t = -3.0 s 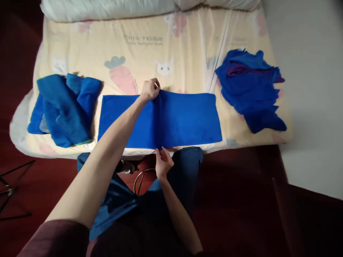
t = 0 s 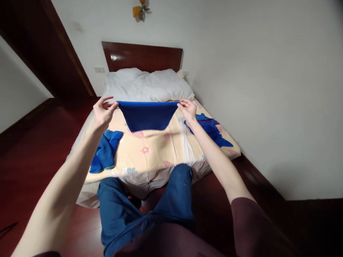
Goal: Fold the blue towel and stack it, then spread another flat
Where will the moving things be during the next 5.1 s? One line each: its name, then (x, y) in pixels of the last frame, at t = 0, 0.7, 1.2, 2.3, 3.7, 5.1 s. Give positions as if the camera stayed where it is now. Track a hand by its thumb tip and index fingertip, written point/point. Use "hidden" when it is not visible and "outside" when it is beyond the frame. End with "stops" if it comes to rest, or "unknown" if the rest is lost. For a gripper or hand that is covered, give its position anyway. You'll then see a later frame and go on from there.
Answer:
blue towel: (148, 115) (148, 147) (148, 150) (147, 151) (149, 154) (148, 149)
left hand: (120, 102)/(113, 98) (134, 163)/(131, 164) (130, 167)/(129, 165) (165, 162)/(166, 162) unknown
right hand: (175, 103)/(179, 101) (163, 158)/(166, 159) (167, 163)/(169, 164) (161, 134)/(162, 137) (159, 136)/(161, 134) (159, 165)/(158, 157)

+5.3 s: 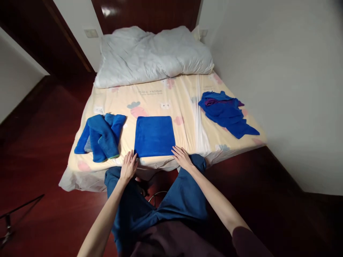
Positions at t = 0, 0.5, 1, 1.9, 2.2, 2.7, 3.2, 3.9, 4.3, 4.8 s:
left hand: (137, 161)/(137, 153) (137, 149)/(140, 147) (142, 120)/(140, 122) (141, 158)/(138, 159) (140, 154)/(137, 158) (137, 164)/(136, 157) (137, 163)/(143, 155) (136, 158)/(138, 155) stops
right hand: (173, 156)/(169, 150) (179, 154)/(176, 155) (174, 146)/(177, 143) (178, 152)/(179, 152) (178, 153)/(180, 153) (174, 160)/(175, 155) (177, 157)/(171, 153) (177, 154)/(174, 151) (177, 148)/(177, 153) (176, 148)/(176, 151)

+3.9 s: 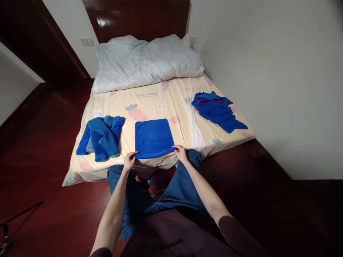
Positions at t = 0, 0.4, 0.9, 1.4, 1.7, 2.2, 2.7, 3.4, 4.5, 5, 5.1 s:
left hand: (136, 156)/(138, 153) (137, 153)/(136, 155) (137, 153)/(136, 154) (137, 154)/(136, 155) (138, 153)/(136, 149) (141, 158)/(143, 149) (138, 161)/(144, 152) (135, 161)/(141, 155) (136, 153)/(136, 153) stops
right hand: (175, 150)/(172, 148) (174, 144)/(175, 149) (174, 144)/(174, 147) (173, 144)/(174, 147) (176, 147)/(174, 142) (171, 152)/(166, 146) (174, 154)/(166, 150) (175, 153)/(170, 148) (173, 144)/(173, 145) stops

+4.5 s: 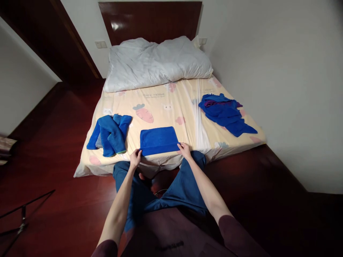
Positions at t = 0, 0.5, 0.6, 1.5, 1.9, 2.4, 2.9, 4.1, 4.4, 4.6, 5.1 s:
left hand: (141, 150)/(141, 150) (141, 149)/(142, 150) (141, 149)/(141, 150) (145, 157)/(149, 148) (144, 151)/(149, 146) (143, 159)/(150, 151) (143, 153)/(144, 150) (142, 151)/(141, 150) (143, 151)/(140, 147) (143, 151)/(141, 144) (145, 156)/(149, 146)
right hand: (178, 144)/(178, 145) (177, 143)/(177, 144) (177, 143)/(177, 145) (177, 151)/(172, 145) (176, 148)/(171, 143) (178, 152)/(172, 148) (177, 147)/(176, 143) (178, 144)/(178, 144) (176, 146)/(177, 142) (177, 146)/(179, 138) (175, 151)/(171, 144)

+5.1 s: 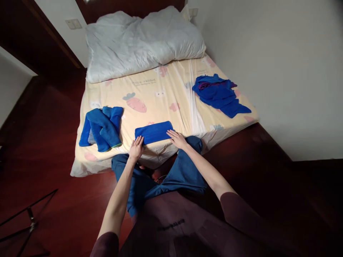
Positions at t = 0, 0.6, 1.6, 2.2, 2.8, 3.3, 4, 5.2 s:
blue towel: (154, 133) (156, 137) (154, 136) (154, 136) (155, 134) (155, 135) (153, 134) (119, 128)
left hand: (141, 147)/(144, 137) (139, 148)/(145, 141) (136, 139)/(136, 141) (137, 140)/(136, 140) (148, 147)/(146, 137) (147, 146)/(145, 146) (136, 133)/(134, 137) (105, 125)/(104, 120)
right hand: (171, 139)/(166, 133) (173, 140)/(167, 136) (171, 129)/(173, 132) (170, 128)/(171, 131) (166, 140)/(165, 132) (170, 131)/(165, 125) (168, 135)/(163, 130) (124, 140)/(125, 137)

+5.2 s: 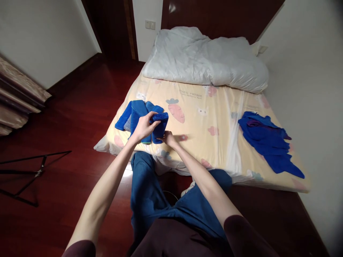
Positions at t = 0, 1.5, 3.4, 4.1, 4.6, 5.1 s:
blue towel: (160, 126) (155, 121) (151, 121) stops
blue towel with white tag: (265, 141) (265, 141) (271, 135) (214, 154) (206, 154) (207, 161)
left hand: (159, 121)/(159, 115) (163, 122)/(151, 105) unknown

